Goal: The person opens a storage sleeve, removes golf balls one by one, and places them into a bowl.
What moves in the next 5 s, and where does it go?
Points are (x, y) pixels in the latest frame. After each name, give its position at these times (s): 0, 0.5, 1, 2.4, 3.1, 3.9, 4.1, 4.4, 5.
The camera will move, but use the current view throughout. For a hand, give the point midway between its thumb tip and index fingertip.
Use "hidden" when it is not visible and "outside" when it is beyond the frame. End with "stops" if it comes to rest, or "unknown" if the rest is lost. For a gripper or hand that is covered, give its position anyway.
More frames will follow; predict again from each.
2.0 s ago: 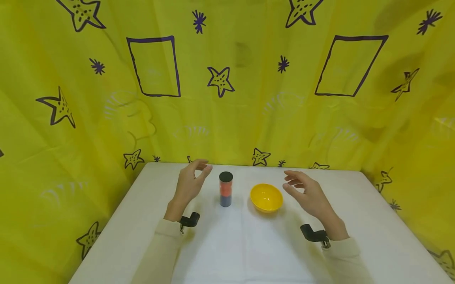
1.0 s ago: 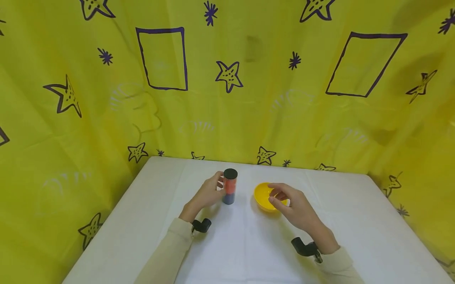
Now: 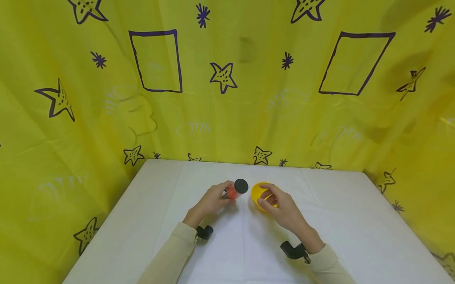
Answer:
clear plastic sleeve: (234, 192) (241, 194) (244, 194) (246, 196) (244, 198) (243, 200) (242, 200) (241, 200) (235, 194)
black round cap: (241, 186) (253, 193) (258, 194) (261, 195) (260, 196) (258, 198) (258, 198) (257, 199) (261, 197)
orange golf ball: (237, 191) (246, 194) (250, 193) (253, 196) (251, 197) (249, 199) (248, 200) (248, 200) (243, 194)
orange golf ball: (232, 194) (238, 195) (239, 194) (241, 197) (239, 199) (237, 200) (237, 200) (236, 200) (231, 195)
left hand: (239, 195) (245, 197) (245, 198) (246, 202) (245, 203) (242, 206) (242, 205) (241, 207) (236, 201)

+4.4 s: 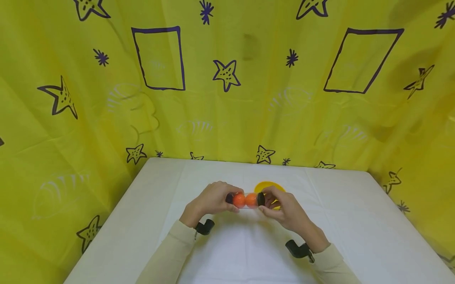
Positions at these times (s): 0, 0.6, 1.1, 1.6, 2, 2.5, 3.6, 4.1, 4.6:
clear plastic sleeve: (245, 200) (238, 194) (235, 189) (232, 186) (231, 186) (231, 186) (233, 187) stops
black round cap: (261, 199) (264, 197) (261, 202) (252, 212) (248, 220) (246, 225) stops
orange golf ball: (252, 200) (246, 193) (242, 187) (240, 185) (239, 184) (240, 184) (241, 187) (242, 185) (246, 187)
orange golf ball: (240, 200) (234, 195) (230, 189) (227, 187) (227, 187) (227, 186) (228, 187) (229, 186) (233, 187)
blue golf ball: (230, 199) (225, 194) (221, 190) stops
left hand: (244, 206) (239, 200) (235, 195) (233, 192) (233, 191) (232, 191) (233, 191) (234, 190) (238, 190)
right hand: (263, 202) (268, 200) (263, 204) (256, 215) (252, 222) (250, 227) (250, 225) (254, 209) (261, 194)

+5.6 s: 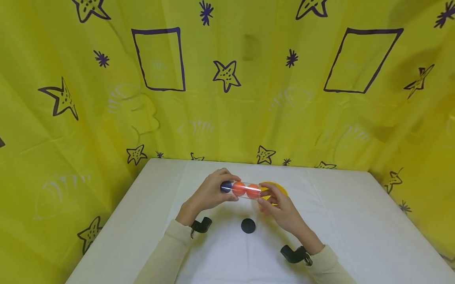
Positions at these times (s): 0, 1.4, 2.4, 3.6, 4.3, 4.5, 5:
orange golf ball: (253, 191) (264, 194) (267, 193) (277, 190) (273, 190) stops
orange golf ball: (239, 189) (249, 191) (248, 189) (238, 187) stops
right hand: (261, 194) (266, 195) (269, 195) (281, 190) (277, 191) stops

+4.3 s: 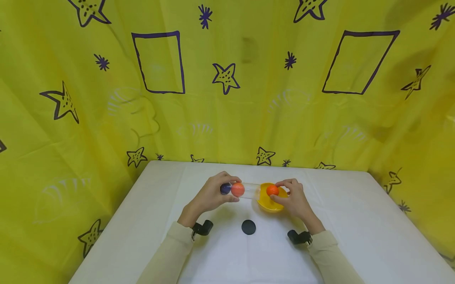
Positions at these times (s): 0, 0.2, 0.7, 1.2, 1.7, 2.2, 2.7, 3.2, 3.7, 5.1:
orange golf ball: (272, 191) (271, 192) (273, 194) (273, 202) stops
orange golf ball: (237, 189) (238, 189) (237, 189) (237, 188) (237, 188) (238, 188) (237, 187) (241, 187) (249, 188) (263, 190)
blue golf ball: (225, 189) (225, 188) (225, 188) (225, 188) (225, 187) (226, 186) (225, 186) (227, 186) (235, 187) (244, 186)
right hand: (276, 191) (276, 193) (276, 195) (279, 193) (276, 189) (264, 192) stops

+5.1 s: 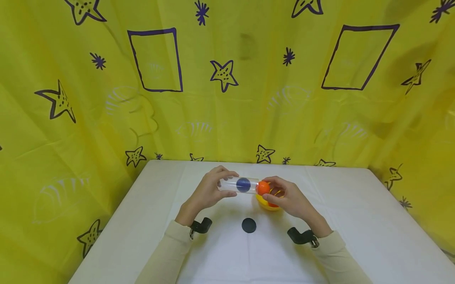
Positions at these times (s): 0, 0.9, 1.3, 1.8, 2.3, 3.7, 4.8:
orange golf ball: (263, 188) (273, 182) (276, 181) (279, 182) (279, 187) (271, 193) (271, 193)
right hand: (265, 191) (276, 184) (280, 182) (282, 183) (283, 188) (286, 188) (272, 188)

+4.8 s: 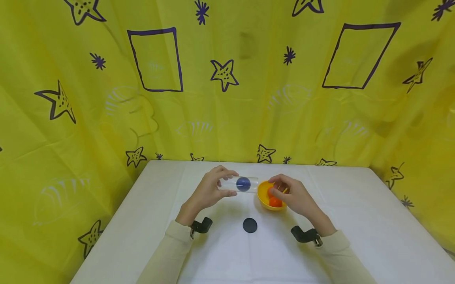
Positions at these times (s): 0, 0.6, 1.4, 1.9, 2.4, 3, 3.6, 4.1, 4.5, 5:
blue golf ball: (243, 184) (244, 185) (246, 187) (256, 188) (264, 188) (268, 188) (277, 182) (281, 181) (283, 182) (285, 186)
right hand: (273, 188) (264, 191) (262, 193) (263, 192) (265, 191) (270, 190) (279, 184) (283, 182) (285, 182) (287, 187)

